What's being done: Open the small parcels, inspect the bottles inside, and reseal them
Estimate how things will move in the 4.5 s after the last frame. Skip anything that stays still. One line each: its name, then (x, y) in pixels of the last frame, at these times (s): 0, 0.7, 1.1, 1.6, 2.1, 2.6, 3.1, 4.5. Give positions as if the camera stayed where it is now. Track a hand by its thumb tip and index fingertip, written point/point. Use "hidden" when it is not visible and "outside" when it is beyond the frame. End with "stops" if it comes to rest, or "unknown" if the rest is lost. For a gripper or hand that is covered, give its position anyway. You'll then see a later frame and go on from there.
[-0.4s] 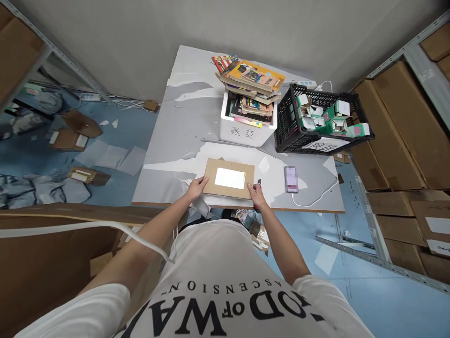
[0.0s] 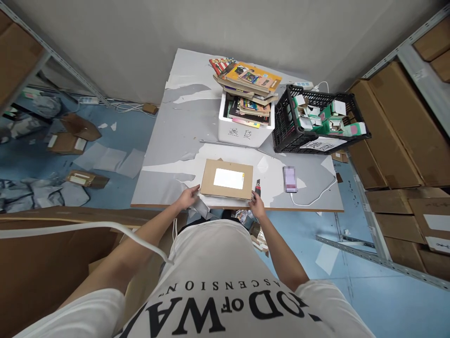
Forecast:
left hand: (203, 195)/(203, 186) (206, 183)/(206, 184) (205, 180)/(205, 181) (206, 193)/(207, 191) (208, 180)/(204, 191) (207, 181)/(204, 190) (206, 203)/(205, 192) (214, 188)/(209, 180)
right hand: (247, 199)/(250, 191) (251, 187)/(252, 192) (253, 184)/(253, 189) (246, 198)/(248, 189) (251, 184)/(253, 191) (254, 186)/(251, 190) (250, 204)/(252, 195) (255, 187)/(254, 188)

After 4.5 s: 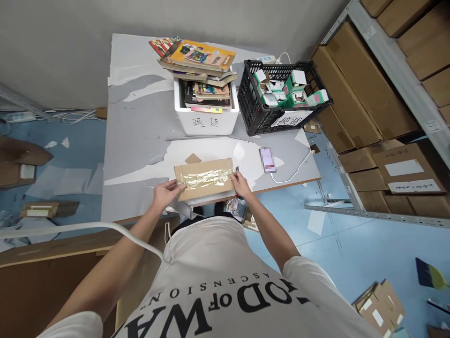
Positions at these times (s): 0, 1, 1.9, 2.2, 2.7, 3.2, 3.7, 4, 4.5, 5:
red and black utility knife: (237, 171) (237, 171) (240, 179) (243, 173) (233, 165) (176, 175) (169, 176) (168, 176) (199, 172) (240, 173)
left hand: (188, 186)/(183, 180) (188, 185)/(175, 174) (198, 192)/(200, 184) stops
right hand: (232, 176)/(231, 178) (237, 182)/(237, 181) (237, 191)/(243, 182) (242, 184)/(243, 176) (236, 176)/(237, 164) (208, 176)/(194, 170) (208, 175)/(191, 173) (208, 174)/(191, 171) (229, 170)/(212, 170) (264, 171)/(243, 170)

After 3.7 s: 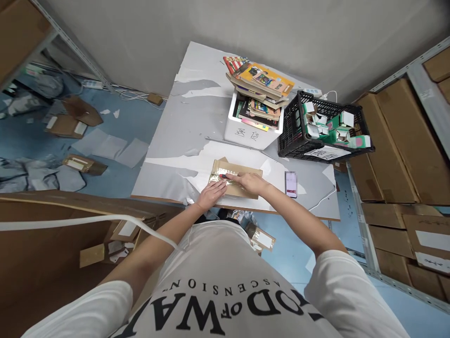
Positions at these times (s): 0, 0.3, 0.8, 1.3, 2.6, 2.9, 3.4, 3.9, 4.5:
red and black utility knife: (231, 177) (228, 177) (252, 182) (282, 193) (288, 193) (286, 191) (285, 192) (284, 204) (273, 192)
left hand: (223, 194)/(229, 189) (223, 193)/(229, 188) (223, 194)/(229, 189) (225, 194)/(230, 189) (234, 193)/(238, 165) (235, 194)/(239, 165) (235, 193)/(238, 165) (235, 193)/(239, 165) (236, 186)/(235, 162)
right hand: (241, 183)/(226, 175) (240, 182)/(226, 174) (260, 184)/(243, 179) (293, 196)/(272, 188) (274, 200)/(273, 188) (273, 200)/(273, 188) (274, 200)/(272, 189) (276, 209)/(271, 198) (268, 201)/(269, 192)

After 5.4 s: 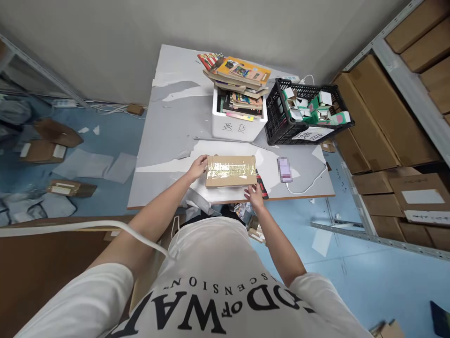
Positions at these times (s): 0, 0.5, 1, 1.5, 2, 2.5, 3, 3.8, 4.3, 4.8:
left hand: (209, 160)/(210, 158) (207, 185)/(204, 183) (213, 193)/(209, 191) (216, 157)/(211, 146) (219, 150)/(220, 147) (199, 173)/(200, 168) (199, 186)/(195, 174) (222, 195)/(223, 164) (223, 194)/(223, 165) unknown
right hand: (249, 185)/(251, 181) (246, 158)/(245, 156) (239, 156)/(244, 154) (245, 204)/(245, 201) (240, 196)/(236, 197) (252, 167)/(248, 170) (256, 171)/(255, 171) (263, 194)/(265, 185) (259, 194)/(262, 184) (261, 198)/(261, 185)

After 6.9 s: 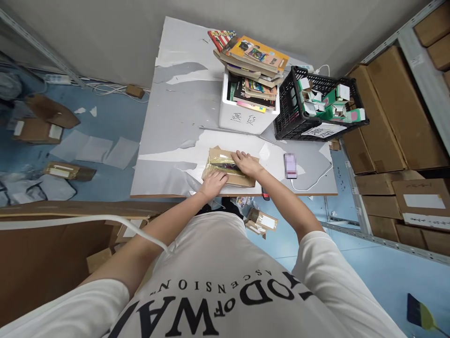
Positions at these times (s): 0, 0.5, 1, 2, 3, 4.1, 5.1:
crumpled white packing paper: hidden (232, 163) (232, 163) (232, 163) (232, 163) (222, 165) (165, 157)
left hand: (226, 182)/(230, 178) (224, 183)/(230, 179) (226, 188)/(226, 169) (212, 178)/(215, 156) (226, 175)/(229, 169) (223, 169)/(224, 168) (165, 163)/(162, 149)
right hand: (239, 162)/(232, 155) (242, 146)/(244, 144) (236, 173)/(234, 162) (234, 192)/(230, 186) (246, 173)/(245, 173) (232, 163)/(227, 160) (250, 165)/(247, 161)

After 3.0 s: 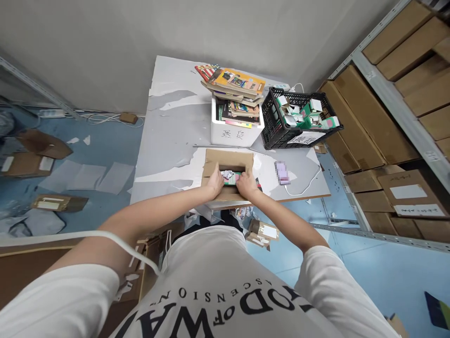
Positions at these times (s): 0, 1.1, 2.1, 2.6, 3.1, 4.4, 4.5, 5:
small brown cardboard parcel: (228, 176) (226, 178) (226, 178) (226, 178) (227, 178) (223, 149) stops
crumpled white packing paper: (229, 176) (217, 178) (161, 178) (164, 183) (167, 189) stops
green and pink bottle carton: (233, 180) (233, 180) (222, 177) (220, 179) (222, 177) (247, 166) (249, 178) (228, 190)
left hand: (222, 188)/(224, 182) (219, 183)/(219, 182) (162, 183)/(158, 170) (180, 197)/(171, 176) (219, 209)/(220, 195) (212, 168)/(216, 168) (210, 164)/(213, 166) (216, 179)/(220, 166)
right hand: (240, 184)/(239, 184) (227, 176)/(222, 174) (243, 176)/(241, 173) (240, 188)/(236, 176) (240, 181)/(235, 171) (261, 181)/(263, 150) (263, 192)/(262, 164) (230, 196)/(222, 181)

